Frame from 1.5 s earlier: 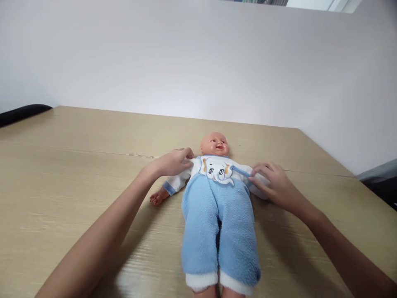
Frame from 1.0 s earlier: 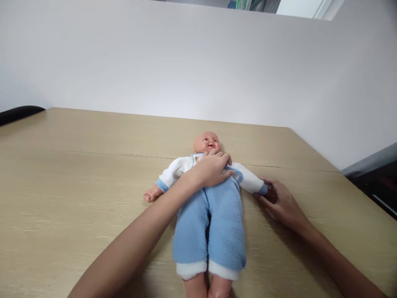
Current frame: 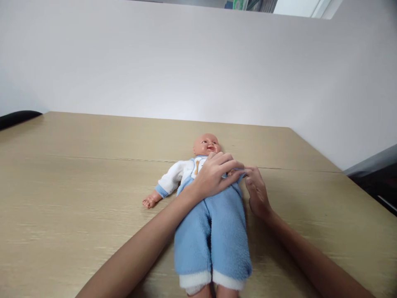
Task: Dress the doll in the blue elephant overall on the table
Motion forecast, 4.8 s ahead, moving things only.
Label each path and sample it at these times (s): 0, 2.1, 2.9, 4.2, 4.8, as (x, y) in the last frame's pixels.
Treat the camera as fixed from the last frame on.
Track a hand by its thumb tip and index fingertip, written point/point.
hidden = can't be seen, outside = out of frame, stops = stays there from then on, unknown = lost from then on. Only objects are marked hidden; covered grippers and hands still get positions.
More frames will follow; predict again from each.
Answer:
left hand: (243, 173)/(243, 171) (227, 162)/(227, 160) (229, 162)/(225, 159) (184, 173)/(183, 178) (187, 172)/(184, 167)

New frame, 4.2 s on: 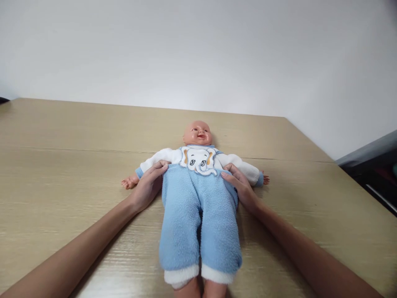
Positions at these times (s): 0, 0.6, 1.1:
left hand: (169, 165)/(169, 171) (172, 164)/(168, 159) (240, 180)/(243, 159)
right hand: (222, 172)/(227, 177) (239, 176)/(242, 166) (249, 180)/(255, 166)

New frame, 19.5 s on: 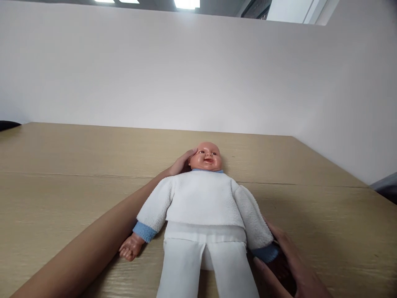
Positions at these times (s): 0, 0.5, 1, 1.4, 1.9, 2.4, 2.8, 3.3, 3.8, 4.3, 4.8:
left hand: (198, 148)/(211, 155) (198, 148)/(210, 155) (186, 153)/(190, 151) (166, 177)/(166, 170) unknown

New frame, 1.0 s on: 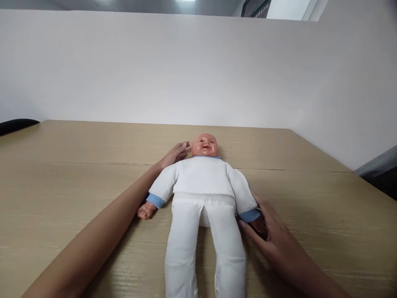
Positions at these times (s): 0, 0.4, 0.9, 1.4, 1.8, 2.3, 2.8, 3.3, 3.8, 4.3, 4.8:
blue elephant overall: hidden hidden outside outside outside hidden outside (240, 258) (230, 249) (228, 245) (229, 228)
left hand: (188, 143)/(191, 143) (171, 163)/(171, 159) unknown
right hand: (242, 220)/(245, 193) (242, 216)/(254, 185) unknown

